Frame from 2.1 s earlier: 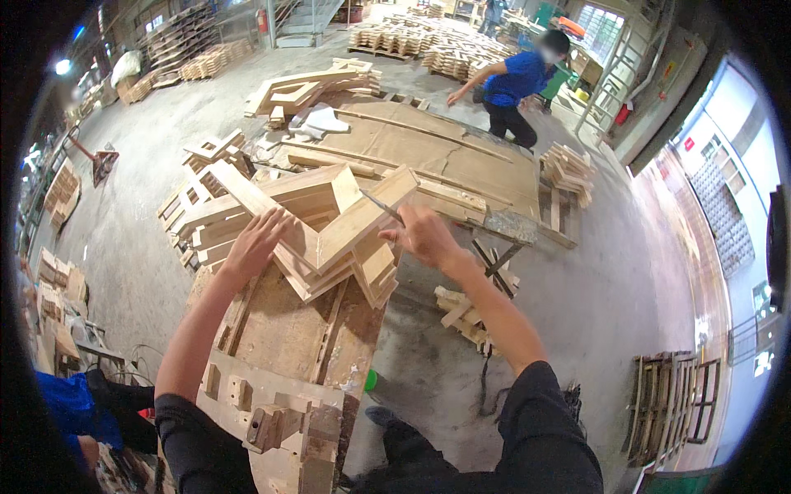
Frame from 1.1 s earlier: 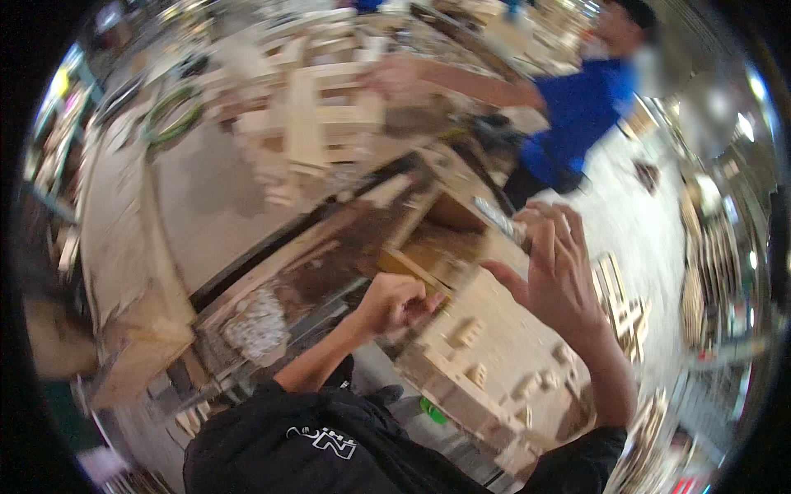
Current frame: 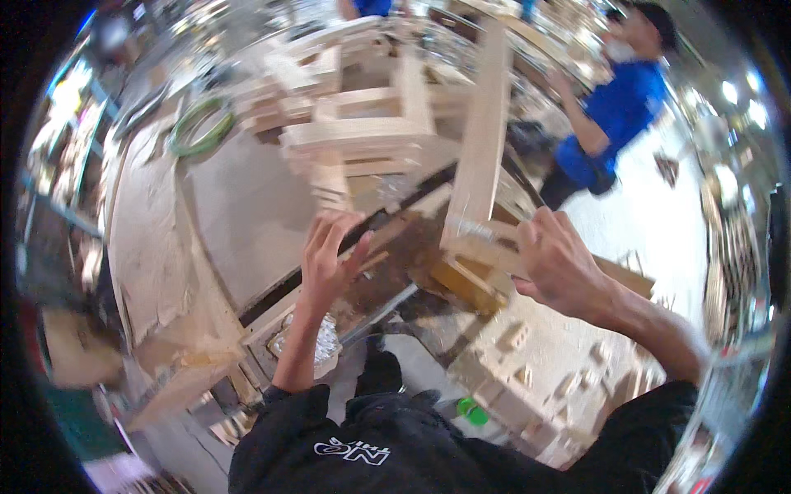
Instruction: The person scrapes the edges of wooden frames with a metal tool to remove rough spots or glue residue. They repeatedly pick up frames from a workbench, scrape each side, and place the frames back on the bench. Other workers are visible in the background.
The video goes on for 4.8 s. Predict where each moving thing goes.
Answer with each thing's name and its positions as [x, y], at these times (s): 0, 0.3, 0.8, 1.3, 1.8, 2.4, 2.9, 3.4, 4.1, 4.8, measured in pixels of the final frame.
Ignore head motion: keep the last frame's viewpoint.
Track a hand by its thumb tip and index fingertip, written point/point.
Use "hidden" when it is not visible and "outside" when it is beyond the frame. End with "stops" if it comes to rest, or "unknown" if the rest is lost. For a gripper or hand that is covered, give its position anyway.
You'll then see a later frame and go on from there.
metal scraper tool: [488, 232] [543, 407] [535, 456] [511, 491] [545, 478] [584, 471] [586, 477] [590, 472] [557, 458] [501, 429]
L-shaped wooden frame: [476, 210] [573, 384] [558, 435] [555, 438] [551, 440] [583, 443] [569, 438] [567, 438] [607, 445] [498, 401]
left hand: [366, 237]/[360, 217] [509, 319]/[538, 306] [499, 409]/[512, 403] [499, 414]/[516, 406] [514, 417]/[544, 406] [510, 410]/[536, 404] [516, 422]/[544, 395] [475, 384]/[464, 346] [536, 461]/[552, 438] [471, 447]/[471, 423]
right hand: [521, 282]/[526, 240] [572, 406]/[582, 397] [552, 463]/[560, 453] [527, 489]/[532, 490] [539, 476]/[539, 481] [578, 460]/[582, 465] [584, 443]/[595, 462] [588, 441]/[598, 458] [614, 440]/[651, 440] [501, 448]/[499, 444]

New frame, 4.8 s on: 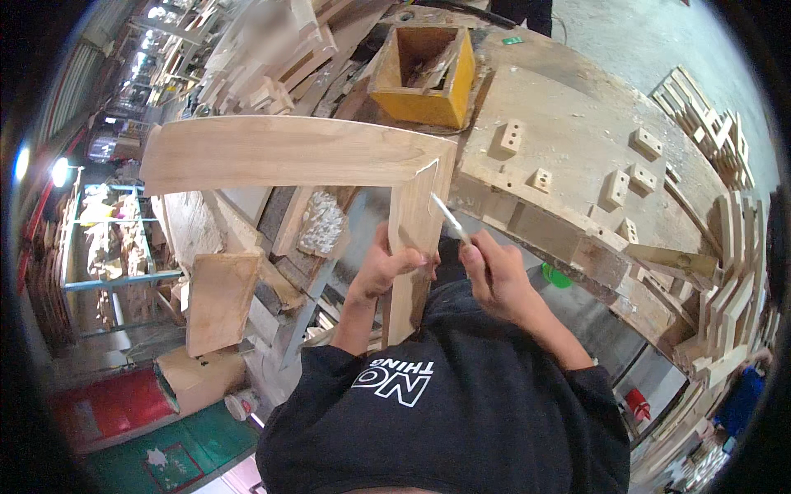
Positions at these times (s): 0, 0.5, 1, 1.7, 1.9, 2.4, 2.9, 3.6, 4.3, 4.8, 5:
metal scraper tool: [452, 220] [393, 209] [344, 174] [373, 185] [384, 172] [430, 195] [417, 200] [375, 197] [334, 213] [365, 211] [378, 210]
L-shaped wooden frame: [377, 161] [341, 175] [281, 227] [277, 231] [303, 194] [361, 165] [355, 170] [314, 197] [265, 263] [274, 248] [283, 237]
small thin metal blade: hidden hidden hidden hidden hidden hidden [371, 320] [342, 327] [327, 335] [317, 340] [314, 340]
left hand: [425, 254]/[428, 227] [392, 262]/[396, 237] [326, 270]/[332, 247] [315, 266]/[315, 246] [342, 252]/[354, 221] [408, 257]/[406, 232] [407, 256]/[406, 230] [366, 264]/[369, 240] [307, 287]/[307, 269] [320, 283]/[322, 262] [324, 278]/[333, 268]
right hand: [462, 249]/[467, 247] [408, 221]/[417, 225] [352, 188]/[362, 202] [382, 192]/[386, 211] [403, 184]/[402, 182] [453, 216]/[450, 201] [437, 218]/[441, 217] [390, 202]/[397, 219] [347, 219]/[336, 212] [371, 228]/[368, 222] [395, 218]/[391, 211]

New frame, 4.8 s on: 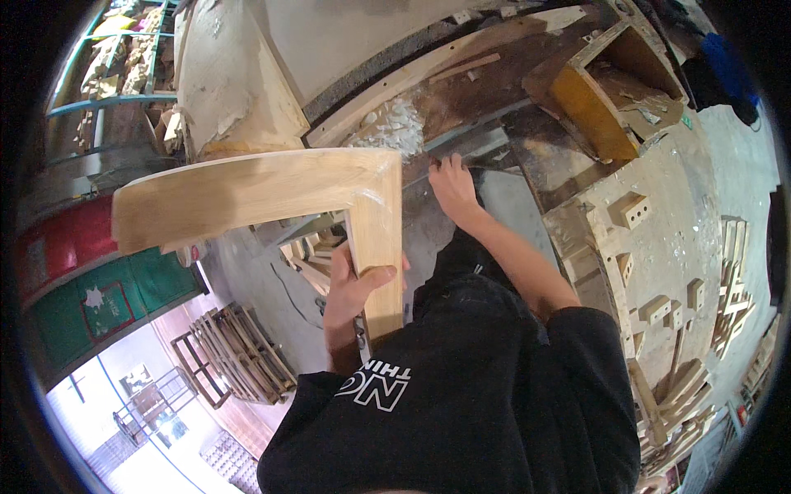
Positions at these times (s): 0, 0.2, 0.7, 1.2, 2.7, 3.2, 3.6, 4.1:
metal scraper tool: [453, 166] [469, 175] [527, 298] [496, 336] [397, 174] [506, 183] [668, 436] outside
L-shaped wooden frame: [334, 183] [368, 194] [452, 214] [459, 234] [315, 258] [385, 199] [667, 312] [612, 473]
small thin metal blade: [362, 340] [372, 360] hidden hidden hidden hidden hidden hidden
left hand: [392, 273]/[392, 228] [413, 290]/[422, 269] [368, 260]/[459, 290] [368, 269]/[482, 296] [260, 305]/[343, 297] [305, 247]/[393, 247] [621, 336]/[617, 286] [606, 471]/[647, 442]
right hand: [441, 178]/[440, 169] [483, 198]/[481, 186] [526, 333]/[507, 340] [495, 368]/[473, 371] [402, 184]/[397, 170] [508, 204]/[508, 212] [656, 430]/[650, 421] outside

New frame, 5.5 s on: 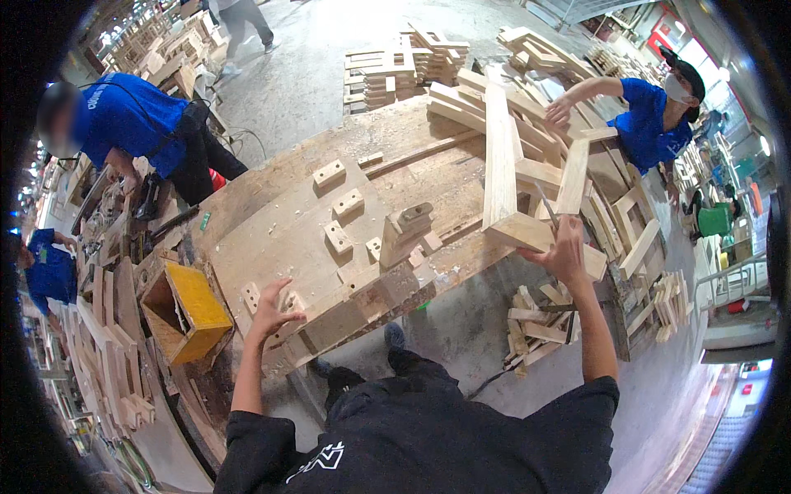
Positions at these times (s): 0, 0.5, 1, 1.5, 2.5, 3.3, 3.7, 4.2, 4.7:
metal scraper tool: [549, 207] hidden hidden hidden [116, 354] hidden hidden hidden hidden
L-shaped wooden frame: [507, 210] [564, 132] [543, 142] [528, 134] hidden hidden hidden [533, 147] [533, 147]
L-shaped wooden frame: [108, 351] [108, 351] [108, 351] [108, 351] [108, 351] [59, 363] [128, 248] [373, 315] [377, 290]
left hand: [307, 321]/[292, 280] [314, 335]/[305, 292] [312, 329]/[299, 299] [315, 326]/[307, 298] [263, 380]/[259, 379] [162, 391]/[147, 396] [212, 373]/[168, 329] [339, 365]/[320, 345] [340, 331]/[320, 292]
right hand: [520, 251]/[555, 226] [581, 184]/[566, 177] [545, 169]/[571, 164] [547, 159]/[569, 156] [140, 360]/[115, 336] [74, 389]/[54, 356] unknown

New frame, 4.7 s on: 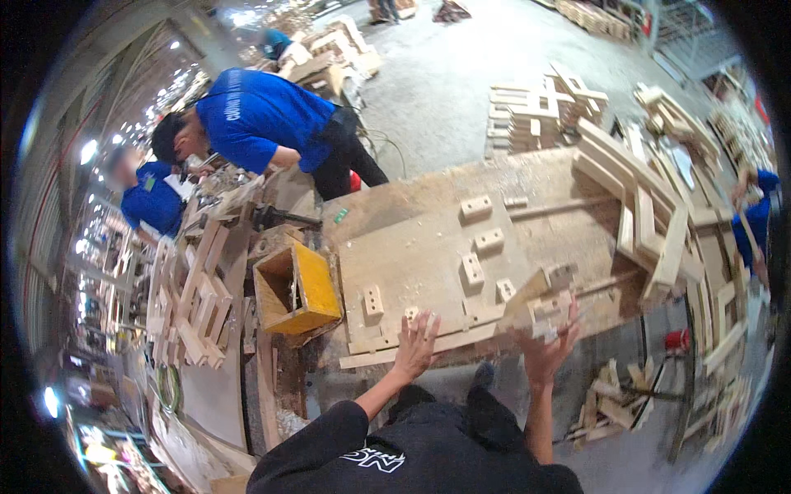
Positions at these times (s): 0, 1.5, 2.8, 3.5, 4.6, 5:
metal scraper tool: hidden [574, 320] hidden [605, 309] [343, 403] [300, 404]
L-shaped wooden frame: [494, 329] [492, 324] [499, 327] [507, 325] [273, 399] [256, 421]
left hand: [443, 356]/[439, 316] [456, 347]/[446, 314] [457, 353]/[445, 317] [375, 365]/[346, 350] [330, 445]/[337, 422] [305, 449]/[310, 437]
right hand: [509, 329]/[572, 303] [517, 302]/[565, 291] [528, 311]/[572, 292] [538, 304]/[578, 295] [351, 410]/[365, 405] [306, 408]/[321, 408]

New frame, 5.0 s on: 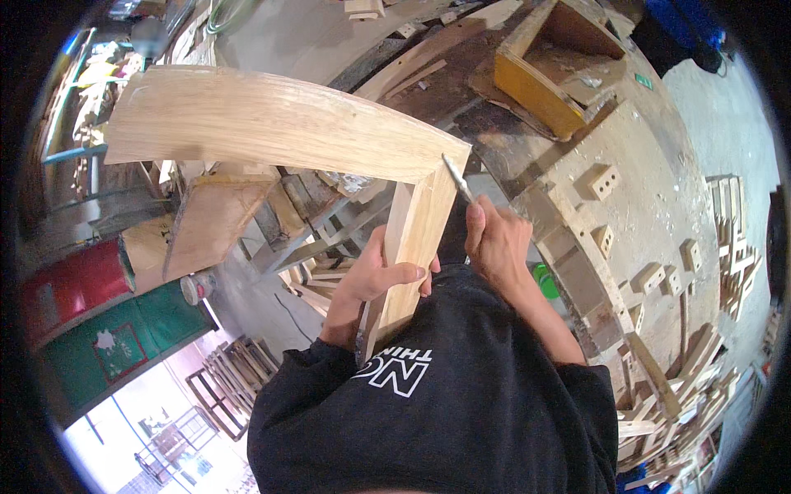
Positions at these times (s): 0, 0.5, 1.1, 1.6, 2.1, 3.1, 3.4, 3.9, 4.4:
metal scraper tool: [461, 184] [513, 126] [494, 251] [499, 261] [503, 242] [513, 252] [456, 125] [392, 170] [658, 290]
L-shaped wooden frame: [377, 146] [349, 134] [379, 162] [426, 159] [426, 149] [467, 189] [354, 179] [301, 200] [494, 182]
small thin metal blade: [362, 340] [335, 327] hidden hidden hidden hidden [341, 340] [323, 326] hidden
left hand: [425, 270]/[433, 242] [399, 231]/[409, 211] [282, 227]/[411, 208] [320, 226]/[454, 213] [325, 215]/[446, 212] [409, 244]/[464, 238] [307, 242]/[376, 228] [258, 258]/[323, 235] [454, 256]/[469, 200]
right hand: [469, 205]/[480, 218] [517, 153]/[506, 166] [497, 307]/[469, 315] [493, 318]/[474, 326] [490, 310]/[475, 314] [500, 308]/[506, 294] [471, 159]/[464, 146] [406, 189]/[408, 186] [634, 327]/[622, 321]

